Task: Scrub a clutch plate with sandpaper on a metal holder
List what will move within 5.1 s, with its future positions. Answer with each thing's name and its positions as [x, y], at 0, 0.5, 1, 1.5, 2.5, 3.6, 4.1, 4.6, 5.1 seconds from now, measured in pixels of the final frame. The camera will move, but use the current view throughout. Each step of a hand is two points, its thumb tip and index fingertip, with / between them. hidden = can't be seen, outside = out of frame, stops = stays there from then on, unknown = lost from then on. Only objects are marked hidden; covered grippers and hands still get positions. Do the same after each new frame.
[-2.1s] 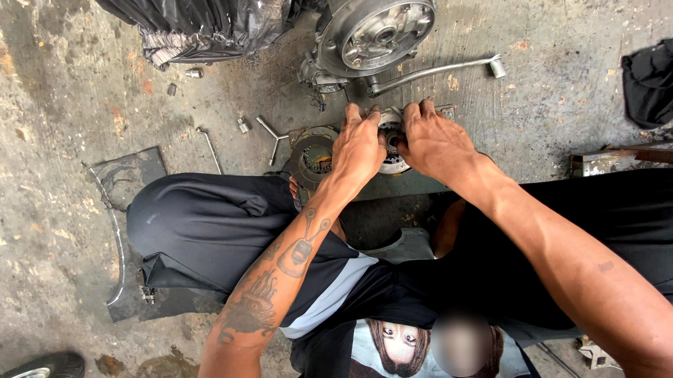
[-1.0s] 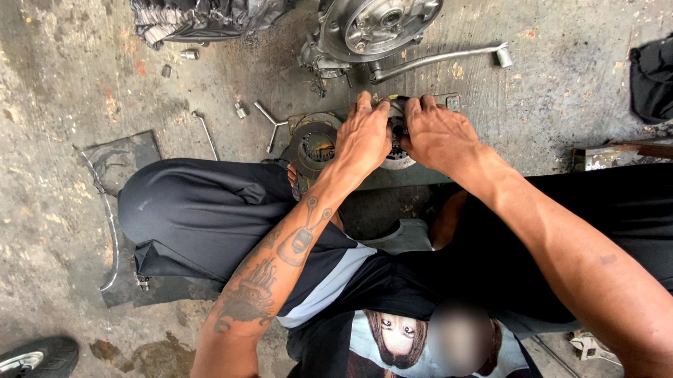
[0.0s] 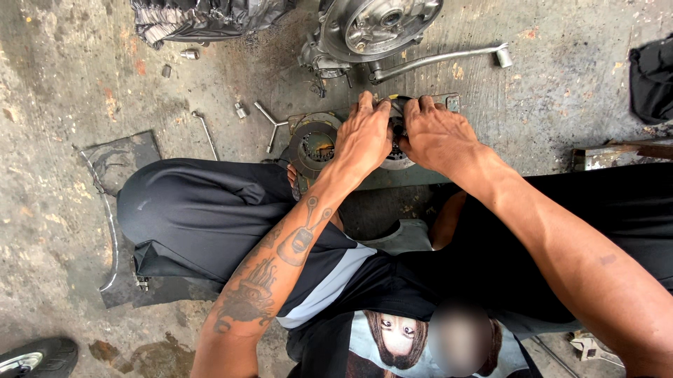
small folded piece of sandpaper: hidden hidden hidden [411, 94] [423, 86] [418, 89] [417, 88] [414, 95] [415, 94]
left hand: [381, 132]/[383, 108] [381, 131]/[384, 107] [377, 129]/[383, 105] [378, 127]/[382, 112] [374, 121]/[378, 113] [375, 124]/[381, 116] [380, 116]/[381, 110] [386, 112]/[383, 104] [386, 114]/[384, 102]
right hand: [406, 142]/[416, 116] [405, 139]/[415, 118] [420, 131]/[425, 115] [421, 129]/[428, 109] [422, 120]/[440, 94] [416, 120]/[431, 103] [416, 121]/[427, 110] [410, 121]/[427, 105] [410, 122]/[430, 97]

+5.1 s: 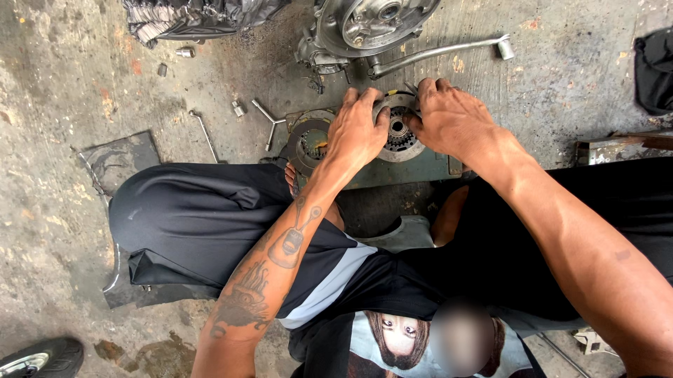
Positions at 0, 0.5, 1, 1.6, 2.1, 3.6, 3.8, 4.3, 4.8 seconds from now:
left hand: [383, 110]/[381, 99] [386, 113]/[382, 102] [384, 113]/[382, 103] [384, 112]/[383, 103] [385, 114]/[383, 104] [387, 119]/[381, 109] [388, 120]/[382, 109] [388, 138]/[385, 110] [382, 155]/[382, 102]
right hand: [408, 119]/[428, 93] [409, 119]/[428, 104] [408, 124]/[429, 92] [409, 124]/[428, 104] [410, 127]/[428, 109] [412, 129]/[430, 109] [411, 128]/[431, 113] [410, 122]/[422, 104] [409, 116]/[422, 103]

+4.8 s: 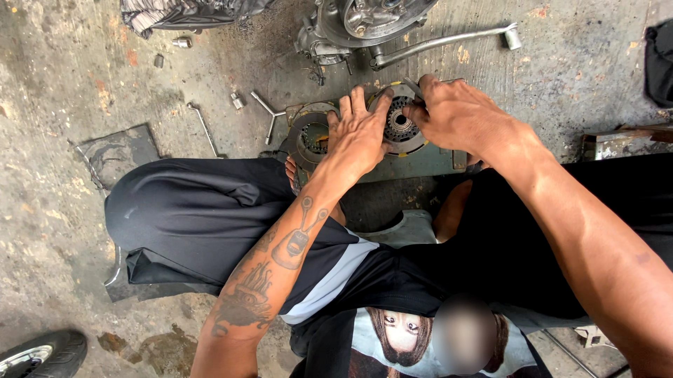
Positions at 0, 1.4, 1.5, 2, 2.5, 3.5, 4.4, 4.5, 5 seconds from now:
brown clutch friction plate with yellow tabs: [317, 139] [317, 139] [317, 139] [317, 139] [316, 136] [315, 138] [427, 117] [437, 138] [449, 112]
small folded piece of sandpaper: hidden hidden hidden hidden [343, 137] hidden [486, 74] [486, 95] [505, 99]
left hand: [386, 149]/[386, 94] [380, 145]/[389, 92] [384, 145]/[388, 94] [357, 131]/[359, 104] [325, 139]/[323, 128] [294, 133]/[286, 120] [412, 81]/[416, 89] [446, 100]/[438, 111] [452, 66]/[452, 91]
right hand: [414, 108]/[428, 95] [403, 146]/[412, 127] [402, 146]/[412, 128] [375, 133]/[382, 123] [345, 143]/[350, 138] [375, 117]/[382, 119] [472, 84]/[465, 106] [469, 107]/[468, 124] [488, 108]/[477, 132]

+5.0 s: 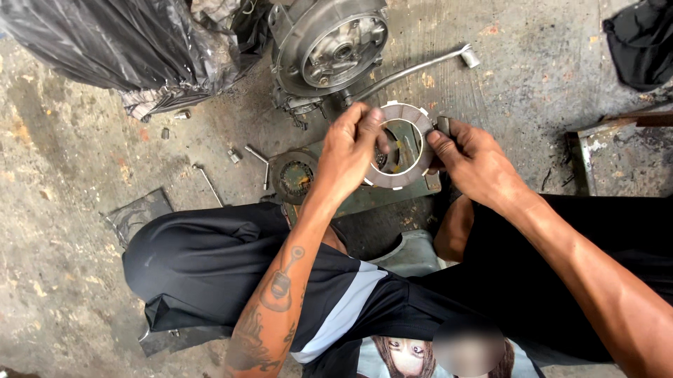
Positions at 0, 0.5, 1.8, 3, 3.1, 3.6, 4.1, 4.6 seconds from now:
brown clutch friction plate with yellow tabs: [395, 145] [392, 170] [377, 162] [377, 163] [378, 164] [379, 167] [363, 145] [366, 145]
small folded piece of sandpaper: [443, 126] [420, 126] [379, 138] [374, 138] [374, 140] [375, 140] [406, 118] [409, 128]
left hand: [375, 112]/[385, 130] [372, 156]/[379, 150] [365, 158]/[371, 152] [360, 155]/[373, 145] [365, 156]/[376, 146] [370, 159]/[379, 148] [325, 142]/[339, 138] [333, 145]/[337, 136]
right hand: [429, 136]/[427, 158] [411, 139]/[422, 153] [381, 155]/[387, 134] [378, 147]/[384, 137] [374, 149]/[378, 139] [381, 148]/[385, 138] [410, 123]/[408, 117] [402, 137]/[410, 145]

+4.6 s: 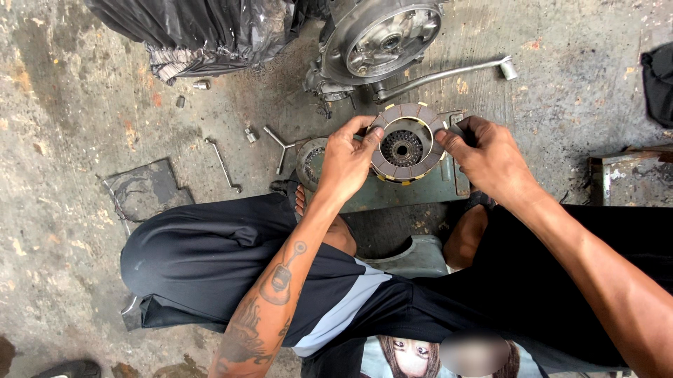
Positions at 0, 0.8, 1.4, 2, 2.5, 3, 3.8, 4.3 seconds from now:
small folded piece of sandpaper: [456, 129] [463, 125] [452, 131] [443, 147] [453, 124] [438, 140] [441, 137] [464, 118]
left hand: [376, 136]/[379, 127] [371, 135]/[381, 133] [369, 129]/[373, 124] [369, 141]/[378, 129] [374, 136]/[381, 119] [373, 131]/[381, 117] [376, 136]/[386, 137] [393, 145]/[399, 136]
right hand: [448, 137]/[452, 148] [456, 128]/[461, 123] [444, 142]/[448, 148] [434, 154]/[444, 157] [447, 130]/[447, 149] [431, 147]/[440, 156] [432, 148]/[440, 155] [450, 127]/[453, 124]

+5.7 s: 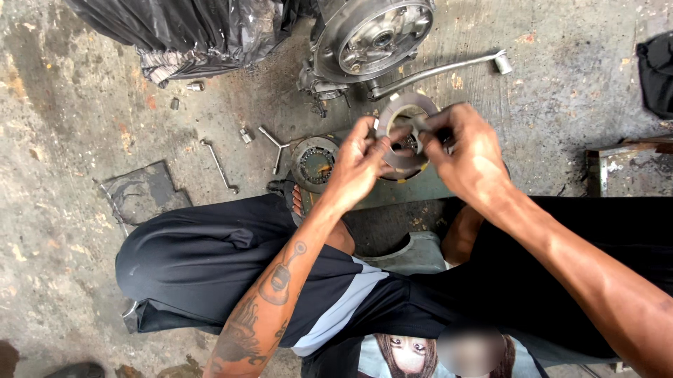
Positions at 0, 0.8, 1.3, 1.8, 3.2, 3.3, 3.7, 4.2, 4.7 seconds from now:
brown clutch friction plate with yellow tabs: [407, 131] [397, 133] [407, 141] [400, 113] [396, 147] [395, 146] stops
small folded piece of sandpaper: [419, 126] [433, 126] [445, 108] [450, 118] [439, 131] [437, 131] [430, 131] stops
left hand: [388, 138]/[394, 125] [365, 132]/[372, 121] [376, 135]/[377, 134] [368, 129]/[373, 127] [366, 142]/[369, 126] [364, 140]/[367, 126] [364, 144]/[366, 130] [358, 141]/[363, 128] [353, 141]/[366, 127]
right hand: [426, 138]/[429, 127] [441, 134]/[440, 123] [452, 121]/[452, 111] [434, 119]/[438, 117] [428, 140]/[447, 146] [429, 140]/[444, 146] [425, 141]/[438, 140] stops

